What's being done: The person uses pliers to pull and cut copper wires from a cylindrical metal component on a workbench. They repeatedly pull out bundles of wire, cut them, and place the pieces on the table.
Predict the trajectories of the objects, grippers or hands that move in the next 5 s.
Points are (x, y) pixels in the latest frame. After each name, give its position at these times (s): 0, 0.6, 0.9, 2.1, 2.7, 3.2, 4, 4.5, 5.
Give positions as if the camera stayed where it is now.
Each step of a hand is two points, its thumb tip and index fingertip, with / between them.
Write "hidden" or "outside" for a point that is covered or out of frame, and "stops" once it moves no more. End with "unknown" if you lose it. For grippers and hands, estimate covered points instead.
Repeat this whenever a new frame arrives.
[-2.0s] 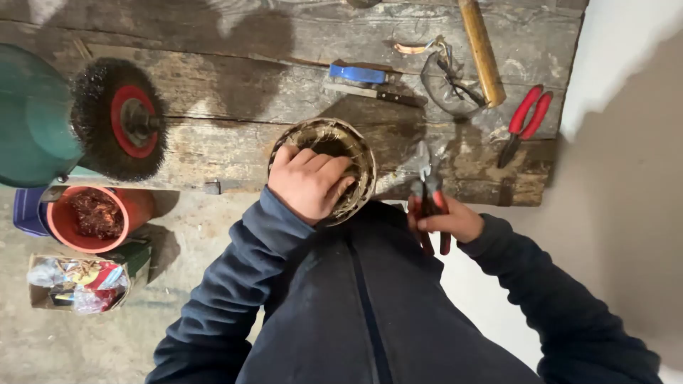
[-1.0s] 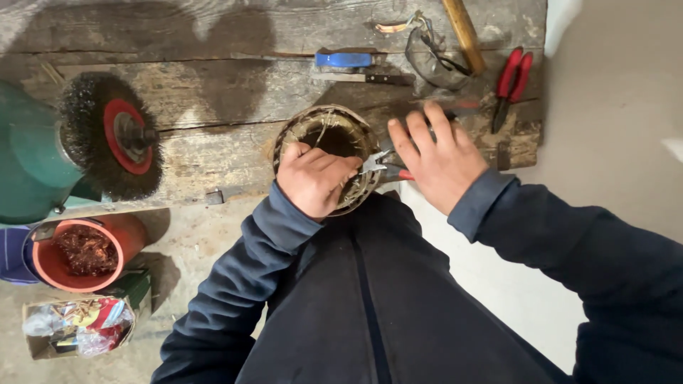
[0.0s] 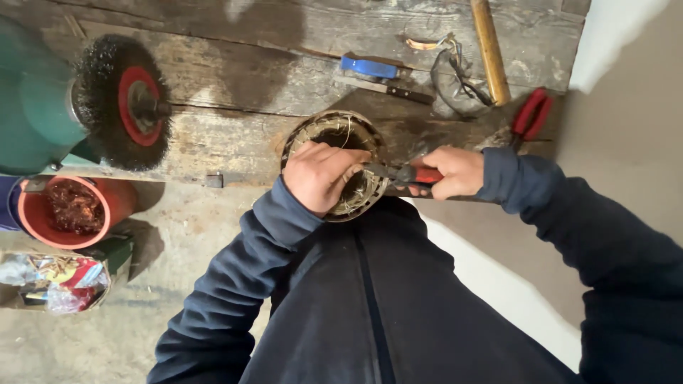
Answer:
cylindrical metal motor stator: (334, 165) (342, 163) (345, 160) (329, 162) (336, 158) (332, 157) (338, 156) (337, 176) (338, 180)
black-and-red handled cutting pliers: (409, 174) (400, 175) (405, 177) (425, 170) (403, 157) (404, 178) (417, 224) (365, 146) (354, 136)
bundle of golden copper wire: hidden hidden hidden hidden (357, 220) (350, 213) (258, 195) (306, 175) (311, 158)
left hand: (360, 170)/(367, 155) (370, 163)/(374, 158) (370, 157)/(374, 149) (373, 158)/(365, 165) (353, 244)/(362, 210) (330, 210)/(353, 182) (259, 141)/(287, 141) (286, 154)/(288, 153) (289, 142)/(287, 139)
right hand: (436, 195)/(412, 188) (424, 177)/(420, 139) (428, 182)/(417, 155) (441, 178)/(430, 138) (415, 159)/(394, 126) (431, 164)/(412, 140) (416, 234)/(412, 203) (386, 138)/(359, 107) (356, 148)/(332, 107)

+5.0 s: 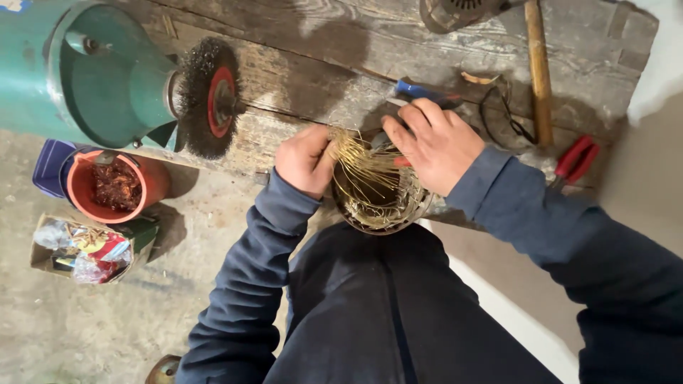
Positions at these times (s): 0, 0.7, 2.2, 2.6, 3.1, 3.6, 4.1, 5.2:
cylindrical metal motor stator: (381, 183) (375, 178) (316, 178) (341, 185) (338, 181) (346, 192) (352, 202) (366, 199)
black-and-red handled cutting pliers: (397, 147) (383, 123) (438, 207) stops
red-handled long-nose pliers: (573, 164) (573, 164) (541, 183) (532, 192) (527, 228) (438, 180) (431, 148) (420, 147)
bundle of golden copper wire: (357, 160) (330, 128) (293, 171) (327, 173) (362, 184) (361, 166) (373, 160) (334, 199)
left hand: (343, 141)/(340, 138) (314, 121)/(321, 121) (287, 196)/(266, 165) (308, 201)/(286, 166) (325, 154)/(346, 124) (382, 162)/(389, 131) (390, 142)/(381, 126) (370, 172)/(366, 161)
right hand: (402, 157)/(388, 115) (415, 124)/(388, 119) (549, 208)/(547, 182) (544, 206)/(543, 175) (519, 242)/(520, 210) (441, 192)/(449, 166) (431, 162)/(429, 120) (421, 153)/(418, 111)

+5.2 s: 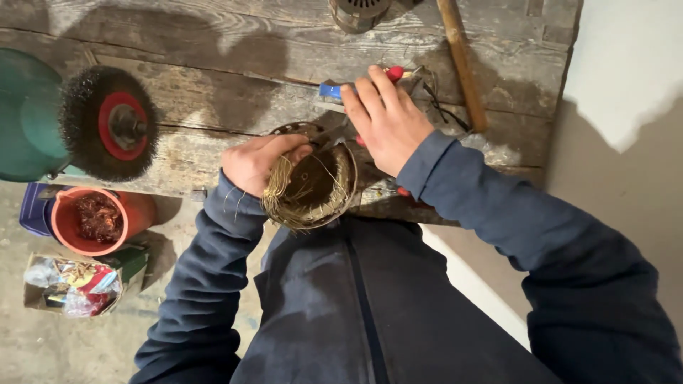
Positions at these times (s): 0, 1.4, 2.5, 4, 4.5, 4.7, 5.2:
red-handled long-nose pliers: (357, 119) (366, 128) (355, 126) (403, 144) stops
bundle of golden copper wire: (280, 183) (298, 140) (254, 102) (325, 151) (265, 137) (324, 157) (323, 165)
left hand: (309, 152)/(304, 142) (319, 97)/(313, 100) (320, 107)/(318, 140) (318, 150)/(333, 101) (220, 96)/(188, 66) (296, 136)/(275, 114) (300, 157)/(334, 137)
right hand: (365, 127)/(350, 85) (382, 134)/(361, 124) (359, 124)/(341, 105) (324, 155)/(321, 142) (371, 164)/(374, 153) (346, 167)/(347, 170) (331, 162)/(327, 188)

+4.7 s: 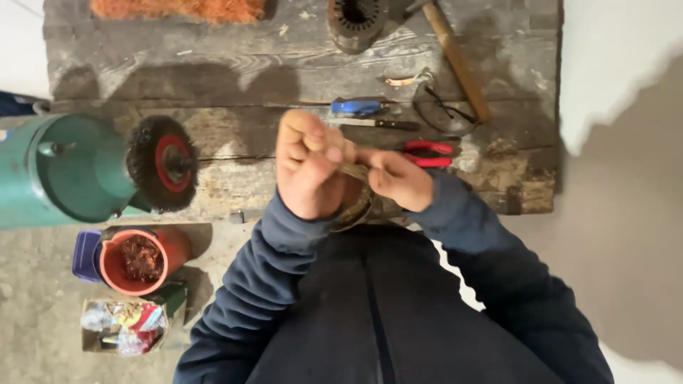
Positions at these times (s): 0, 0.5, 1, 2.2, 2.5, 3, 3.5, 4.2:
bundle of golden copper wire: (355, 170) (355, 179) (362, 190) (342, 208) (337, 210) (344, 226) (254, 174) (291, 156)
left hand: (331, 153)/(313, 138) (335, 172)/(362, 151) (324, 178)/(357, 172) (326, 210)/(332, 228) (337, 232)/(327, 194) (322, 231)/(338, 234) (255, 216)/(255, 204) (298, 193)/(288, 174)
right hand: (375, 177)/(376, 181) (360, 177)/(358, 200) (364, 198)/(362, 223) (356, 223)/(362, 204) (362, 219)/(368, 212) (359, 234)/(368, 213) (437, 156)/(442, 139) (435, 194)/(438, 178)

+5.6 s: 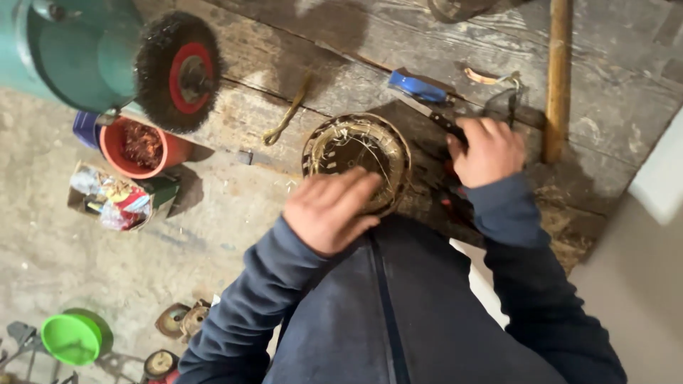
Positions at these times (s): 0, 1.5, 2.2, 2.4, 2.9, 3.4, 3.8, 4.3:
cylindrical metal motor stator: (356, 165) (368, 169) (392, 164) (377, 159) (362, 165) (354, 164) (361, 166) (363, 156)
blue-handled screwdriver: (399, 81) (399, 81) (418, 84) (495, 121) (468, 268) (441, 237) (453, 241) (452, 253)
left hand: (371, 217)/(376, 177) (292, 246)/(299, 189) (348, 219)/(359, 172) (335, 214)/(357, 170) (342, 207)/(364, 174) (342, 207)/(360, 175) (345, 209)/(363, 176) (353, 205)/(355, 181)
right hand: (450, 139)/(460, 123) (403, 125)/(360, 113) (432, 98)/(443, 81) (513, 147)/(526, 133) (474, 306)/(501, 281) (464, 265)/(477, 243) (467, 262)/(496, 255) (452, 271)/(474, 262)

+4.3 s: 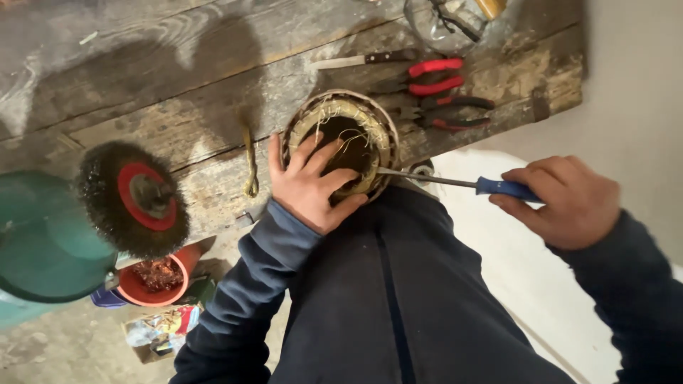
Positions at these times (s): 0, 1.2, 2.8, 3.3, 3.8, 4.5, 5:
cylindrical metal motor stator: (341, 148) (340, 155) (287, 205) (287, 205) (287, 205) (287, 205) (429, 161)
black-and-red handled cutting pliers: (444, 112) (444, 112) (399, 254) (324, 234) hidden hidden hidden
red-handled long-nose pliers: (427, 78) (427, 78) (347, 76) hidden hidden hidden (587, 184)
blue-handled screwdriver: (486, 186) (490, 105) (607, 60) stops
left hand: (363, 198)/(350, 175) (357, 182)/(349, 165) (340, 102)/(323, 46) unknown
right hand: (495, 198)/(512, 177) (495, 123)/(503, 119) (393, 248)/(385, 246) (332, 222)/(317, 232) (335, 157)/(326, 155) (539, 249)/(548, 181) (561, 214)/(551, 198)

